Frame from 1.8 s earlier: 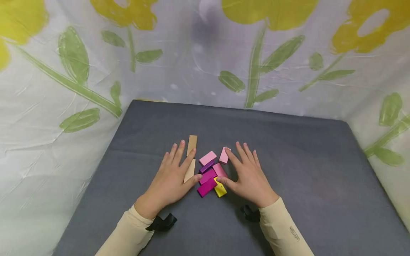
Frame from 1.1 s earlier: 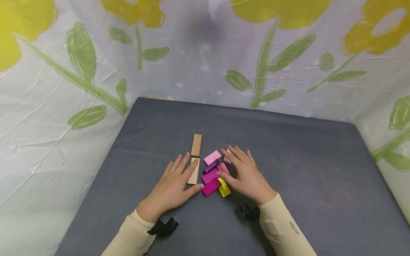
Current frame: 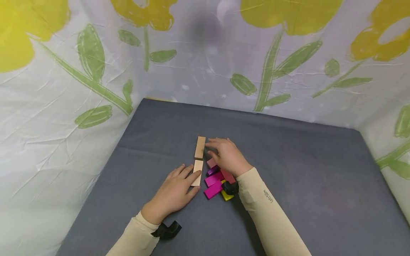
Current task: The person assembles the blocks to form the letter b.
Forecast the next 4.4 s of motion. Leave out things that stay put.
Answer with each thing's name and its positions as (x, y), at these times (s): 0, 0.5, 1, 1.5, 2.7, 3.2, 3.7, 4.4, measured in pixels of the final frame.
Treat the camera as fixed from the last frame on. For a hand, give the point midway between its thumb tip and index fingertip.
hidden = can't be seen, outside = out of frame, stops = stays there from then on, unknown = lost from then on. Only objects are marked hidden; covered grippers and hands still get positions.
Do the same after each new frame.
pale wooden block: (197, 172) (197, 172) (197, 172) (197, 172) (195, 165) stops
left hand: (197, 179) (197, 179) (197, 179) (196, 179) (195, 170) stops
right hand: (203, 149) (195, 147) (194, 147) (193, 144) stops

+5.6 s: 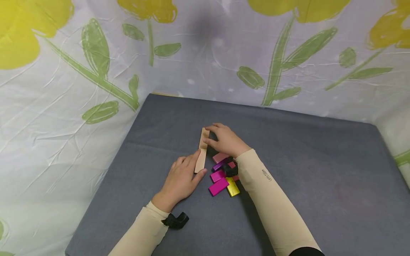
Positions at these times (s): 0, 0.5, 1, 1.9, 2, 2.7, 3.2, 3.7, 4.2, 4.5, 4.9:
magenta block: (218, 187) (218, 187) (218, 187) (211, 191) (208, 191) (200, 187) (195, 189) (195, 188) (196, 185) stops
purple block: (219, 165) (219, 165) (220, 164) (220, 161) (219, 159) (220, 182) (216, 202) stops
left hand: (199, 160) (196, 158) (208, 180) (206, 196) (205, 196) (195, 193) (198, 194) (194, 192) (195, 189) stops
right hand: (201, 135) (209, 151) (215, 162) (217, 162) (217, 162) (217, 185) (213, 202) stops

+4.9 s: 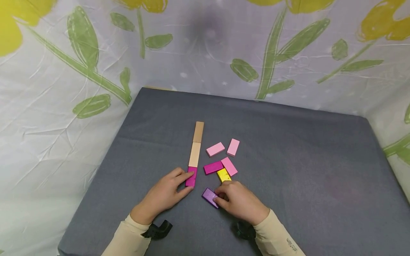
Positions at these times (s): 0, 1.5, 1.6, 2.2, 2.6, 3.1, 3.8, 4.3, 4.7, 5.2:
purple block: (211, 198) (211, 198) (210, 198) (202, 204) (199, 204) (192, 203) (188, 200) (187, 197) stops
left hand: (190, 181) (190, 180) (190, 180) (187, 183) (194, 204) (189, 209) (186, 204) (186, 201) stops
right hand: (210, 197) (210, 197) (209, 198) (200, 203) (198, 203) (191, 203) (189, 202) stops

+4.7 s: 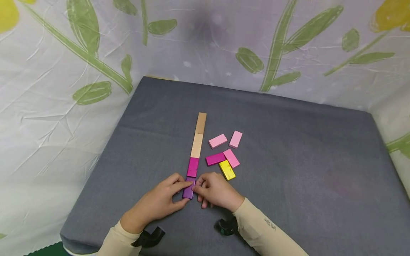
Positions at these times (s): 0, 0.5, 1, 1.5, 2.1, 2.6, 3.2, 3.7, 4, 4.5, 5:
magenta block: (215, 159) (215, 159) (215, 159) (215, 159) (215, 159) (213, 158) (211, 151) (211, 147) stops
left hand: (188, 192) (188, 191) (188, 191) (189, 188) (178, 174) stops
right hand: (191, 191) (191, 191) (191, 191) (192, 189) (208, 162) (207, 158) (205, 151) (205, 148) stops

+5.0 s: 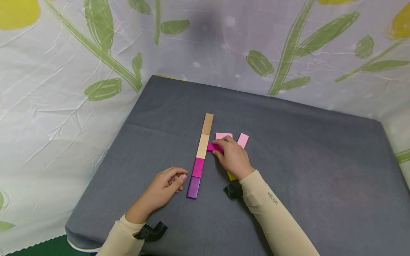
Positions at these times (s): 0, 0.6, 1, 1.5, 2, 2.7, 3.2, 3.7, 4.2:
yellow block: (231, 176) (231, 176) (231, 176) (231, 176) (231, 164) (235, 163) (240, 157) (241, 156) (237, 154)
medium pink block: (239, 158) (239, 158) (239, 158) (239, 158) (239, 158) (237, 151) (241, 147) stops
left hand: (185, 175) (185, 175) (185, 175) (185, 175) (185, 175) (184, 175) (184, 175) (182, 175) (190, 181)
right hand: (209, 148) (209, 148) (209, 148) (209, 147) (221, 166) (225, 164) (231, 158) (232, 157) (228, 156)

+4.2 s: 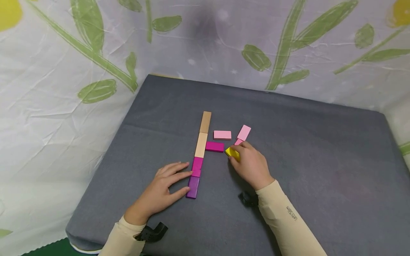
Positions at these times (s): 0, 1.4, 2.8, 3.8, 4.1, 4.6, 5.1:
right hand: (227, 154) (226, 153) (224, 154) (225, 153) (225, 154) (232, 149) (241, 148)

